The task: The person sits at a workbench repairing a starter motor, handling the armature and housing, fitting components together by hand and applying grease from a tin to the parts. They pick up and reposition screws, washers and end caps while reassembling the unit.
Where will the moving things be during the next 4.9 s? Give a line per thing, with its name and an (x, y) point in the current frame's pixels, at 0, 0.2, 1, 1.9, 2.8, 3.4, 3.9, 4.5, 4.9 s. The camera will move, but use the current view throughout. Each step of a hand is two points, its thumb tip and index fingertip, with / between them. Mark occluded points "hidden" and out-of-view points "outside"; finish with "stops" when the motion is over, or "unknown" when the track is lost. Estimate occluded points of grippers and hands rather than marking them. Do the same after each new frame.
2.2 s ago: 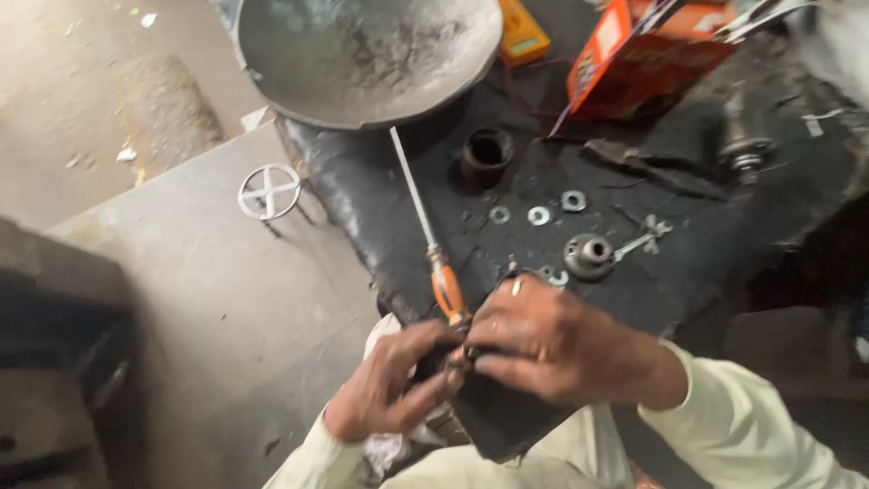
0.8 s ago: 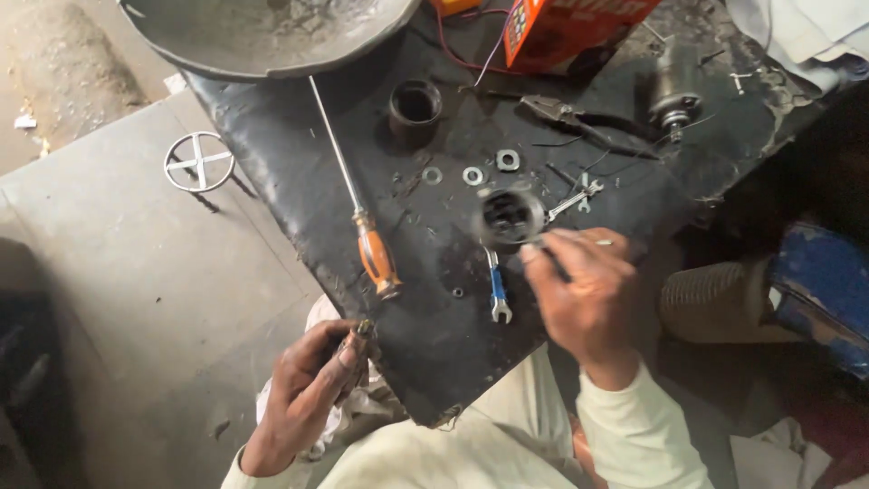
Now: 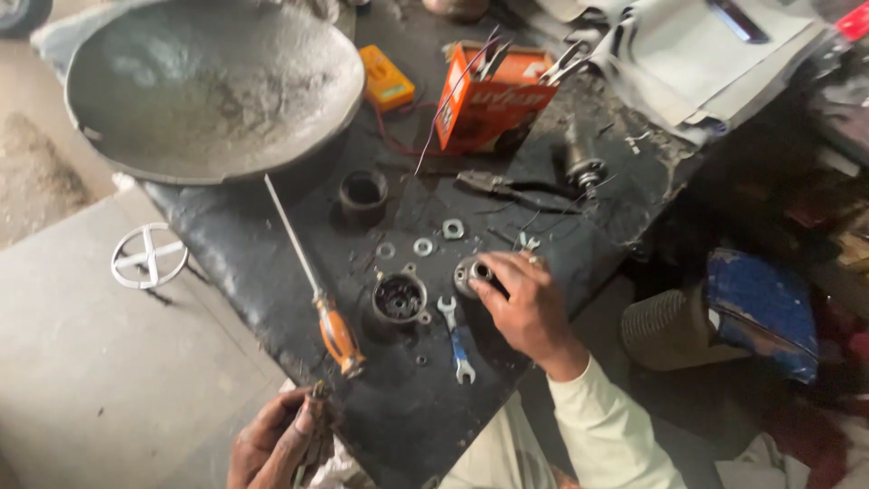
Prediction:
starter motor armature: (318, 410) (306, 403) (374, 315) (294, 275) (290, 281) (284, 282) (288, 269) (287, 272) (289, 276)
metal end cap with raised collar: (474, 276) (522, 286) (489, 304) stops
left hand: (306, 416)/(319, 396) (298, 405)/(304, 385) (379, 331)/(377, 289) (297, 268)/(295, 238) (303, 274)/(302, 247) (295, 275)/(294, 246) (293, 267)/(293, 237) (293, 268)/(291, 242) (298, 273)/(296, 246)
right hand: (475, 281)/(482, 258) (552, 276)/(534, 266) (523, 305)/(523, 291) (526, 303)/(527, 290) (624, 256)/(650, 233) (546, 270)/(543, 259) (547, 235)/(548, 222) (508, 108)/(513, 54) (521, 106)/(546, 63)

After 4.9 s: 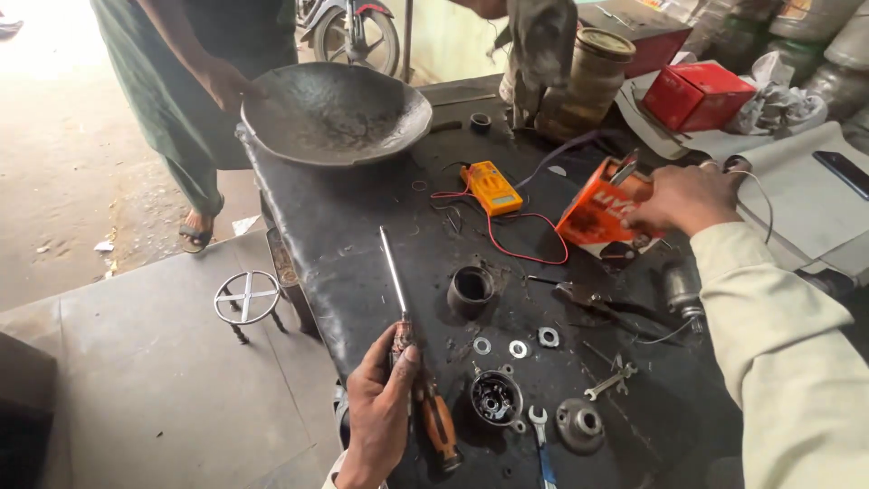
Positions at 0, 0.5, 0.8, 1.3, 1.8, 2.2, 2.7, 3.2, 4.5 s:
starter motor armature: (403, 353) (407, 355) (423, 371) (437, 376) (430, 372) (432, 368) (431, 371) (428, 357) (399, 346)
cup-shaped brush housing with mounting ears: (496, 399) (496, 399) (496, 399) (496, 399) (496, 399) (496, 399) (496, 399) (523, 373) (601, 365)
metal end cap with raised collar: (580, 424) (580, 424) (580, 424) (580, 424) (575, 407) (621, 393) (546, 408) hidden hidden
orange Livfast battery box: (611, 209) (629, 201) stops
dull thin round washer: (482, 345) (482, 345) (482, 345) (482, 345) (482, 345) (482, 345) (482, 345) (482, 345) (490, 328)
left hand: (415, 352)/(412, 326) (405, 358)/(409, 324) (422, 375)/(423, 331) (440, 389)/(426, 325) (431, 376)/(418, 323) (434, 375)/(419, 322) (434, 375)/(419, 323) (434, 367)/(416, 317) (368, 332)/(404, 320)
right hand: (630, 226)/(656, 191) (547, 286)/(563, 260) (454, 388)/(459, 333) (499, 410)/(506, 369) (601, 432)/(615, 395) (658, 391)/(646, 377) (545, 417)/(566, 375) (518, 407)/(537, 344) (485, 339)/(486, 323)

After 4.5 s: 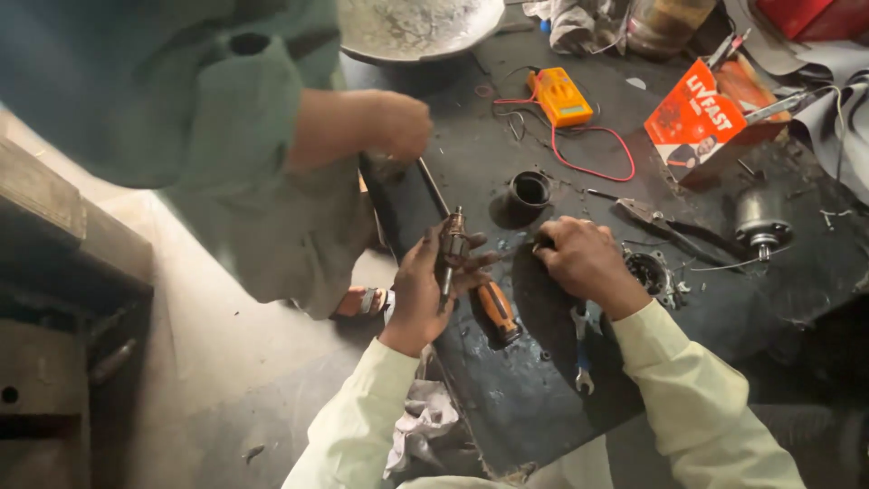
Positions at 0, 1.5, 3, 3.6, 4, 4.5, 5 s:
starter motor armature: (454, 246) (535, 345) (537, 355) (555, 346) (565, 355) (565, 388) (553, 375)
dull thin round washer: (542, 242) (580, 357) (602, 362) (620, 417) (631, 413) (621, 389) (607, 384)
shiny round washer: hidden (579, 356) (601, 361) (617, 414) (628, 411) (619, 387) (605, 383)
left hand: (426, 229)/(460, 223) (574, 365)/(557, 327) (520, 319)/(540, 330) (524, 311)/(556, 335) (537, 319)/(560, 333) (604, 392)/(601, 394) (592, 386)/(582, 364)
right hand: (536, 251)/(539, 236) (592, 354)/(588, 346) (615, 364)/(607, 344) (640, 423)/(632, 405) (656, 414)/(646, 399) (641, 384)/(628, 386) (633, 383)/(620, 379)

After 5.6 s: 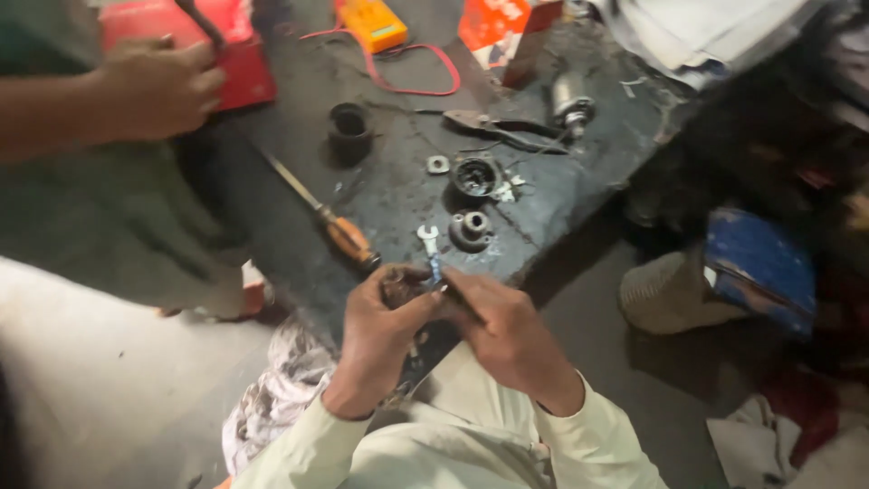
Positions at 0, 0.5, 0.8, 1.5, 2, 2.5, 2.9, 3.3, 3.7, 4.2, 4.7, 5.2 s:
starter motor armature: (399, 295) (397, 302) (372, 250) (380, 263) (408, 278) (408, 277) (390, 271) (406, 277) (414, 295) (410, 297) (409, 296) (402, 295)
left hand: (436, 296)/(427, 277) (418, 281)/(421, 266) (356, 243)/(360, 227) (371, 259)/(365, 239) (394, 275)/(396, 258) (384, 271)/(389, 253) (351, 261)/(394, 249) (376, 285)/(387, 264) (394, 312)/(393, 274) (394, 317)/(390, 278) (393, 319)/(387, 275) (383, 316)/(380, 275)
right hand: (456, 297)/(447, 263) (450, 306)/(447, 281) (482, 294)/(469, 272) (466, 289)/(461, 265) (440, 302)/(439, 271) (433, 296)/(430, 268) (413, 292)/(413, 261) (447, 272)/(445, 251) (443, 307)/(434, 275) (440, 307)/(430, 282) stops

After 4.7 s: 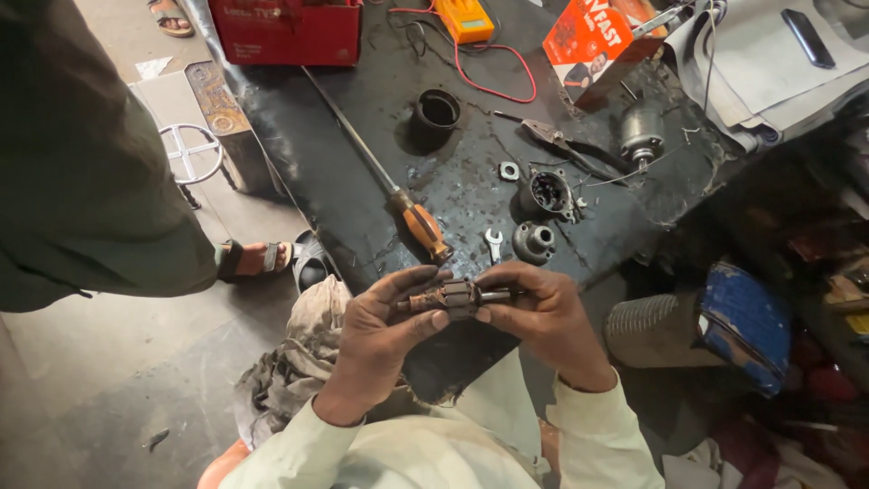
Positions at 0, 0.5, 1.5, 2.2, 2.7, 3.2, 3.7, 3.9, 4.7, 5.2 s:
starter motor armature: (458, 297) (453, 296) (454, 277) (470, 218) (453, 223) (450, 224) (455, 222) (455, 223) (457, 224) (427, 230)
long orange-handled screwdriver: (401, 200) (401, 200) (401, 200) (395, 194) (390, 196) (374, 196) (324, 226) (308, 233) (319, 157) (310, 150)
left hand: (442, 318)/(437, 272) (433, 313)/(430, 270) (432, 277)/(431, 239) (442, 270)/(419, 202) (429, 263)/(412, 206) (425, 259)/(400, 203) (351, 300)/(354, 270) (333, 298)/(332, 267) (308, 210)/(298, 149) (431, 244)/(400, 194)
right hand: (483, 314)/(479, 285) (484, 312)/(478, 284) (499, 304)/(494, 282) (487, 242)/(493, 227) (453, 253)/(466, 245) (448, 255)/(463, 264) (453, 252)/(470, 246) (455, 254)/(471, 253) (461, 253)/(473, 260) (443, 264)/(454, 263)

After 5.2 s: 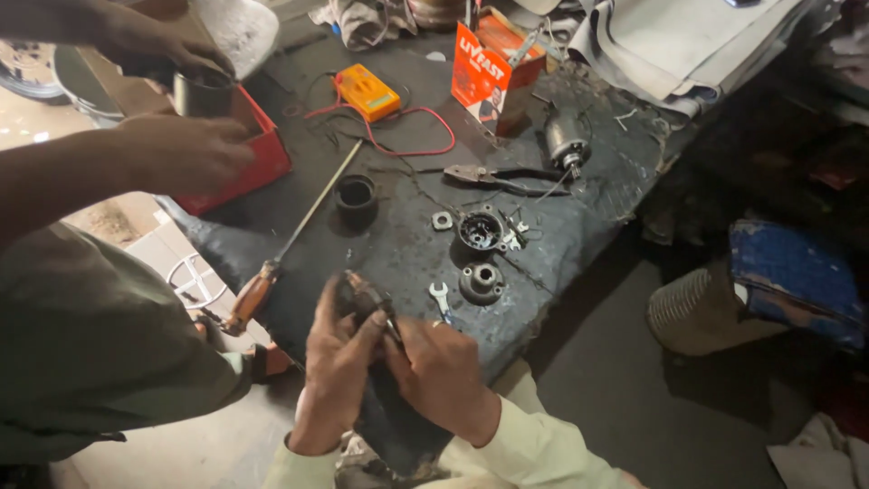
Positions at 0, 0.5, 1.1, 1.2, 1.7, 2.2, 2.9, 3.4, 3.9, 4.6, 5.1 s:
cup-shaped brush housing with mounting ears: (479, 231) (479, 231) (479, 231) (470, 225) (468, 224) (380, 346) (269, 413) (306, 338) (326, 302) (309, 291) (309, 291)
metal end cap with raised collar: (482, 281) (482, 281) (482, 281) (482, 281) (482, 281) (482, 281) (482, 281) (482, 281) (467, 279) stops
left hand: (380, 317)/(345, 276) (399, 321)/(370, 270) (390, 322)/(377, 264) (380, 324)/(364, 266) (386, 329)/(356, 264) (320, 347)/(352, 332) (199, 416)/(265, 386) (258, 325)/(296, 341) (306, 276)/(296, 272) (258, 269)/(250, 261) (244, 269)/(240, 260)
right hand: (388, 337)/(399, 332) (445, 355)/(455, 325) (514, 254)/(521, 247) (489, 251)/(498, 234) (488, 240)/(494, 228) (415, 355)/(410, 332) (367, 356)/(382, 330) (376, 330)/(398, 339) (457, 264)/(467, 261) (615, 175)/(592, 172) (622, 200)/(601, 187)

